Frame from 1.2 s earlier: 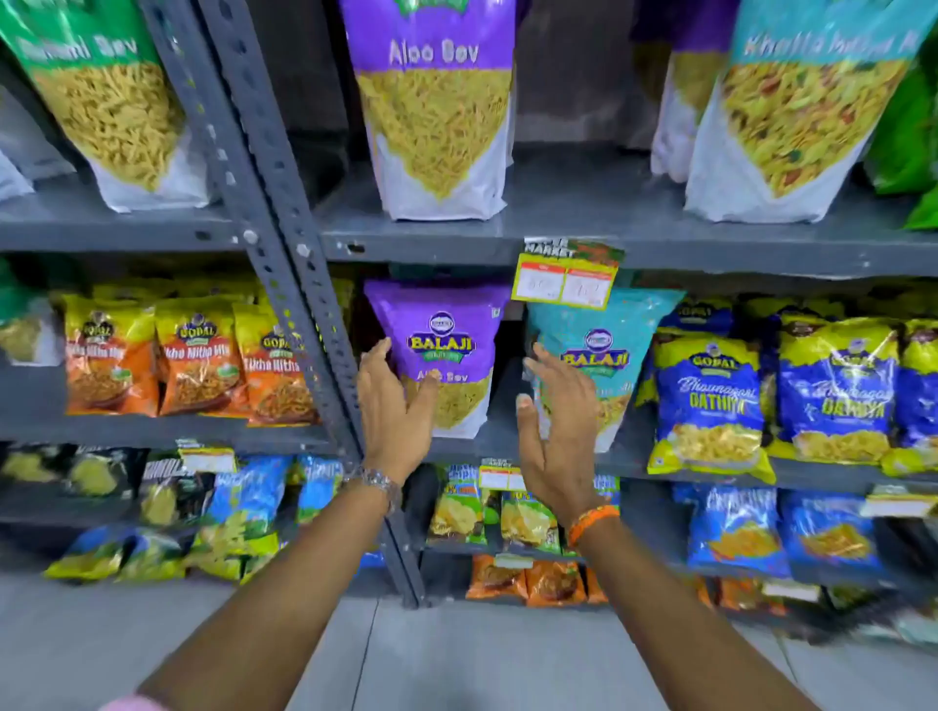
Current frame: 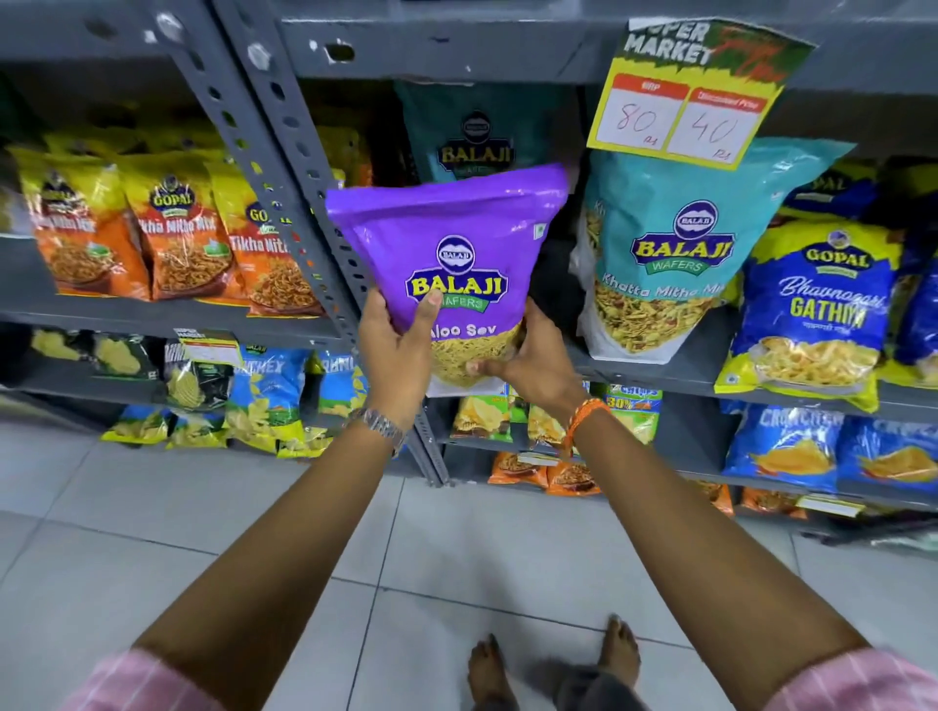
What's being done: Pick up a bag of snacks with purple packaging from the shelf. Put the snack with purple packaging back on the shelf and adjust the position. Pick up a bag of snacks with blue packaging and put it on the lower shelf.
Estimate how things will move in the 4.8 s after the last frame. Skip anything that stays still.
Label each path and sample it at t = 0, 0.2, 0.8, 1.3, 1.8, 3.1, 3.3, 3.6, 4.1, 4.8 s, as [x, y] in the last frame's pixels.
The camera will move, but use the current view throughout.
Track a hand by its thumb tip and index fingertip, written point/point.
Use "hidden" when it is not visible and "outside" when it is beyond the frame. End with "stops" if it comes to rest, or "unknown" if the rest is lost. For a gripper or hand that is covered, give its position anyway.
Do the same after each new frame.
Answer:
purple Balaji Aloo Sev bag: [456, 290] [443, 331] outside outside outside outside stops
teal Balaji Khatta Mitha Mix bag: outside outside outside outside outside outside outside hidden [524, 297] [478, 244]
left hand: [433, 292]/[418, 280] [411, 333]/[391, 315] unknown
right hand: [464, 370]/[494, 306] [459, 421]/[488, 351] [827, 113]/outside outside outside unknown

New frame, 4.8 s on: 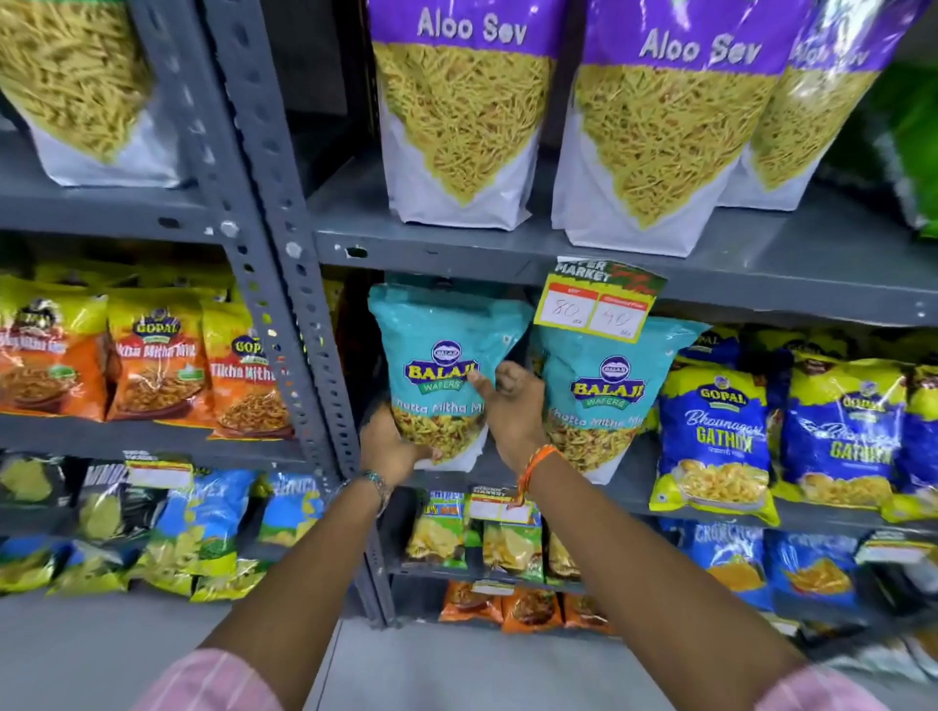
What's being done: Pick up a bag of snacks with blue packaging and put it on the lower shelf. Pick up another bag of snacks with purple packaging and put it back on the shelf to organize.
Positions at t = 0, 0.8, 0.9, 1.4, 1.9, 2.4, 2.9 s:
purple Balaji Aloo Sev bag: [674, 81] [674, 81] [674, 81] [682, 49] [761, 31] [885, 65] [873, 69]
left hand: [441, 453]/[410, 408] [440, 452]/[403, 397] [449, 436]/[422, 378] [639, 220]/[583, 135] [735, 205]/[661, 124] [847, 223]/[778, 161] [810, 223]/[757, 153]
right hand: [472, 376]/[509, 390] [514, 420]/[535, 400] [569, 418]/[591, 405] [718, 97]/[759, 57] [784, 129]/[804, 70] [889, 157]/[910, 107] [884, 156]/[915, 110]

